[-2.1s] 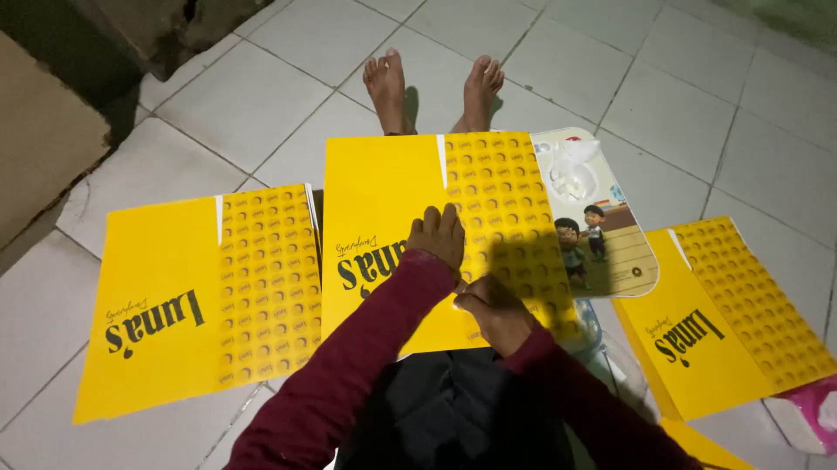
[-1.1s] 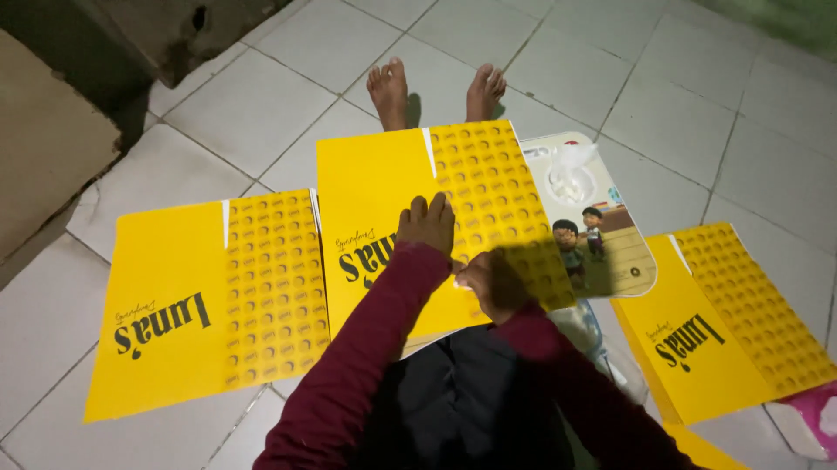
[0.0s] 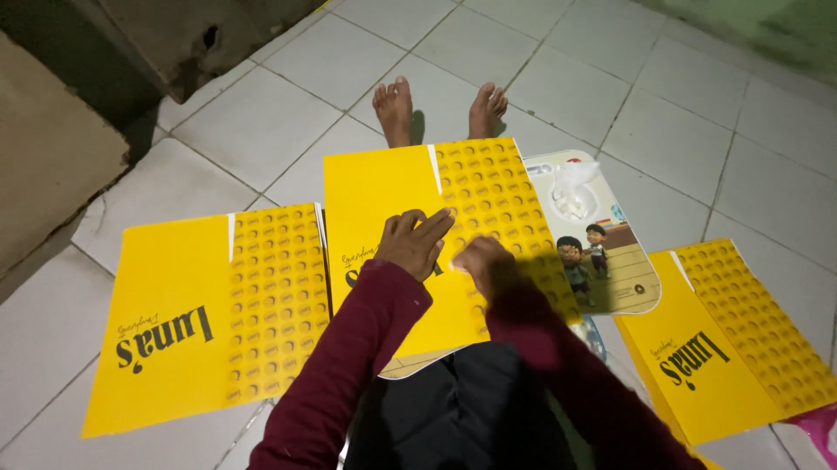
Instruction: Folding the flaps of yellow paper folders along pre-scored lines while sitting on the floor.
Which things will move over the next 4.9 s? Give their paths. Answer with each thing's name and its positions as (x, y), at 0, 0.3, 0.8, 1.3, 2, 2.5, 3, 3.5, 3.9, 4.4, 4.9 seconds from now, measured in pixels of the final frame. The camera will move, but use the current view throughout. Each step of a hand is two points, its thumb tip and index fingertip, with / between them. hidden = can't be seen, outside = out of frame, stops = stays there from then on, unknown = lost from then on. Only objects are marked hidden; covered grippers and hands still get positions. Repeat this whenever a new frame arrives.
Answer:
small white tissue wad: (454, 265) (450, 247) (444, 213) (459, 281) (456, 274) (461, 270) (460, 278) (460, 287) (460, 294) (458, 276) (455, 255)
left hand: (442, 240)/(451, 221) (438, 239)/(450, 214) (426, 214)/(443, 189) (428, 213)/(443, 185) (428, 212)/(443, 181) (421, 206)/(437, 176) stops
right hand: (454, 262)/(458, 265) (449, 245)/(453, 246) (444, 214)/(446, 214) (459, 278)/(460, 272) (449, 273)/(454, 273) (464, 271)/(470, 282) (455, 229)/(447, 223) (456, 218)/(441, 207) (481, 302)/(460, 285) (470, 285)/(473, 271) (456, 262)/(451, 258)

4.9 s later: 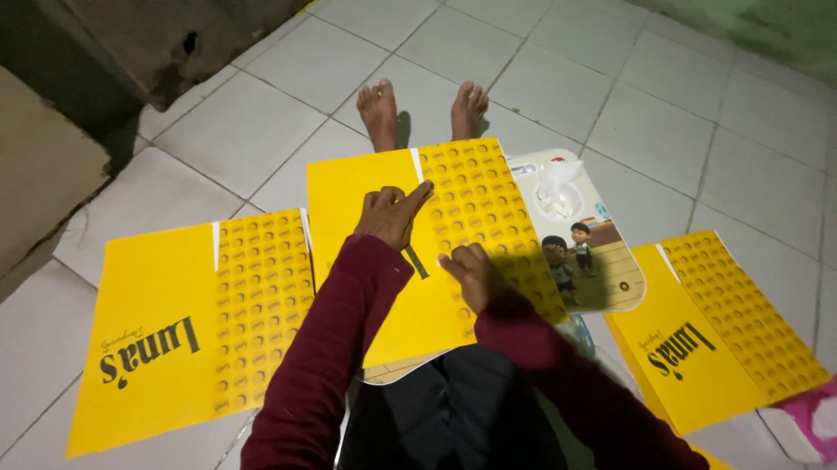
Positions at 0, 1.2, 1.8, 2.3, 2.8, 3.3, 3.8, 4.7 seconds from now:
small white tissue wad: (443, 260) (438, 256) (441, 247) (447, 278) (450, 271) hidden hidden (450, 286)
right hand: (444, 267)/(439, 263) (433, 251)/(442, 265) (442, 258)/(444, 258) (445, 271)/(454, 290) (457, 280)/(452, 272) (448, 238)/(434, 226) (446, 217)/(426, 206) (450, 284)/(459, 300)

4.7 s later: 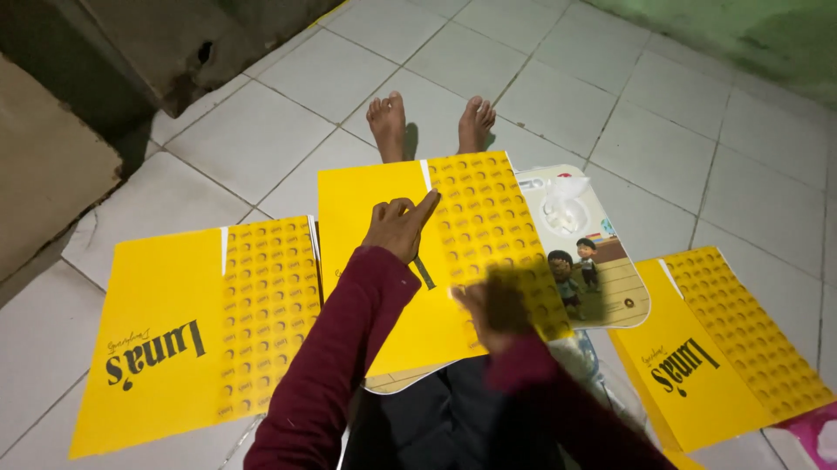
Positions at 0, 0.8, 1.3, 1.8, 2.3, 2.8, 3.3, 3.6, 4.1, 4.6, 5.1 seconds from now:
small white tissue wad: (455, 292) (461, 325) (445, 250) (448, 276) (450, 291) (447, 252) (450, 273) (452, 286) (459, 311) (466, 339) hidden
right hand: (456, 291)/(464, 307) (476, 339)/(465, 329) (461, 260)/(444, 251) (462, 287)/(443, 277) (455, 288)/(457, 296) (460, 271)/(438, 254) (452, 222)/(433, 211) (466, 297)/(461, 290) (457, 246)/(436, 224) (485, 357)/(463, 339) (476, 322)/(451, 303)

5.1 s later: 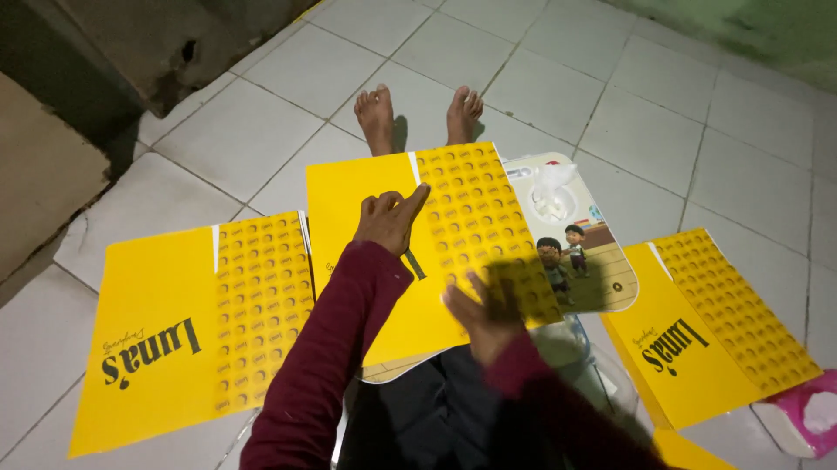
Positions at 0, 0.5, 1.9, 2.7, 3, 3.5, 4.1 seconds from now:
yellow Luna's paper folder: (424, 251) (422, 250) (434, 252) (188, 306) (154, 307) (206, 315) (209, 327)
left hand: (410, 213)/(425, 185) (408, 212)/(424, 184) (353, 296)/(303, 270) (65, 461)/outside (65, 393)/(35, 388) (111, 370)/(72, 365) (461, 373)/(472, 367)
right hand: (469, 316)/(444, 297) (471, 317)/(441, 293) (581, 215)/(572, 202) (371, 342)/(383, 295) (275, 351)/(295, 305) (304, 366)/(321, 324) (519, 319)/(538, 299)

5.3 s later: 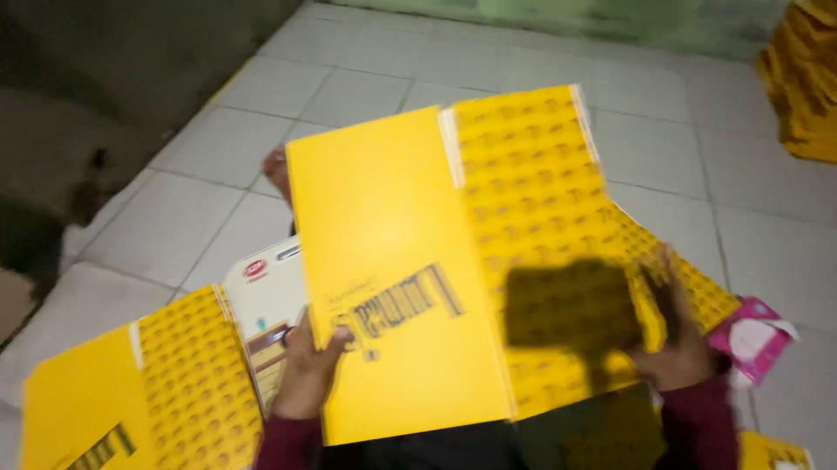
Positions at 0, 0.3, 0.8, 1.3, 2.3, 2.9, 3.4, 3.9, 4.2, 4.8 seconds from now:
yellow Luna's paper folder: (464, 268) (409, 274) (382, 279) (411, 279) (411, 274) (407, 274) (405, 273) (399, 276) (387, 268) (368, 270)
small glue applicator stick: hidden hidden hidden hidden hidden (575, 319) hidden hidden hidden (437, 345)
left hand: (348, 334)/(345, 311) (326, 318)/(299, 291) (403, 397)/(416, 379) (381, 344)/(405, 326) (390, 345)/(388, 330) (388, 346)/(387, 331) (387, 348)/(387, 335) (396, 351)/(394, 335) (397, 347)/(400, 334) (404, 353)/(412, 345)
right hand: (622, 355)/(665, 254) (523, 299)/(524, 282) (472, 348)/(458, 327) (529, 371)/(540, 372) (610, 376)/(618, 370) (591, 330)/(588, 326) (553, 307)/(555, 299) (600, 322)/(592, 317) (584, 324)/(573, 325) (467, 347)/(464, 338)

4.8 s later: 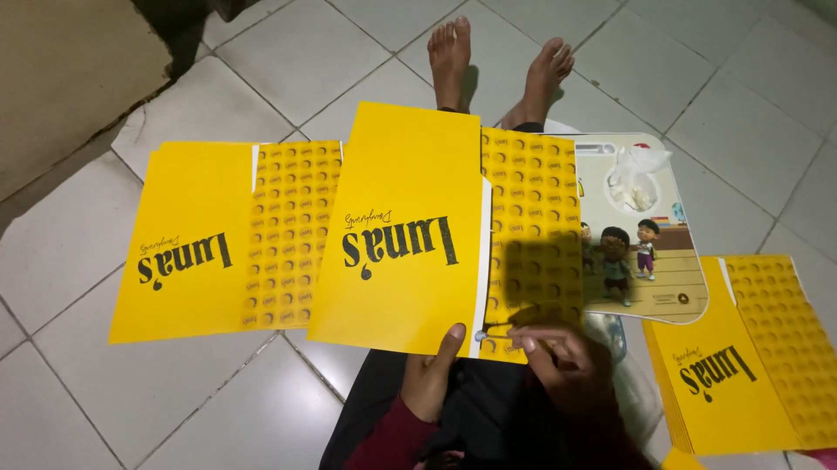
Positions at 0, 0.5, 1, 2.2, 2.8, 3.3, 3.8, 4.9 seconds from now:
small glue applicator stick: (496, 336) (494, 322) (501, 332) (503, 242) (500, 212) (500, 226) (494, 210) (513, 219)
left hand: (456, 334)/(462, 325) (455, 334)/(462, 323) (455, 334)/(461, 321) (456, 336)/(458, 321) (455, 337)/(456, 322) (454, 335)/(456, 320) (455, 334)/(453, 312) (454, 334)/(450, 312)
right hand: (529, 348)/(529, 339) (522, 335)/(519, 323) (538, 350)/(537, 340) (521, 253)/(520, 244) (515, 207)/(513, 205) (511, 216)/(509, 213) (499, 209)/(498, 202) (530, 213)/(527, 201)

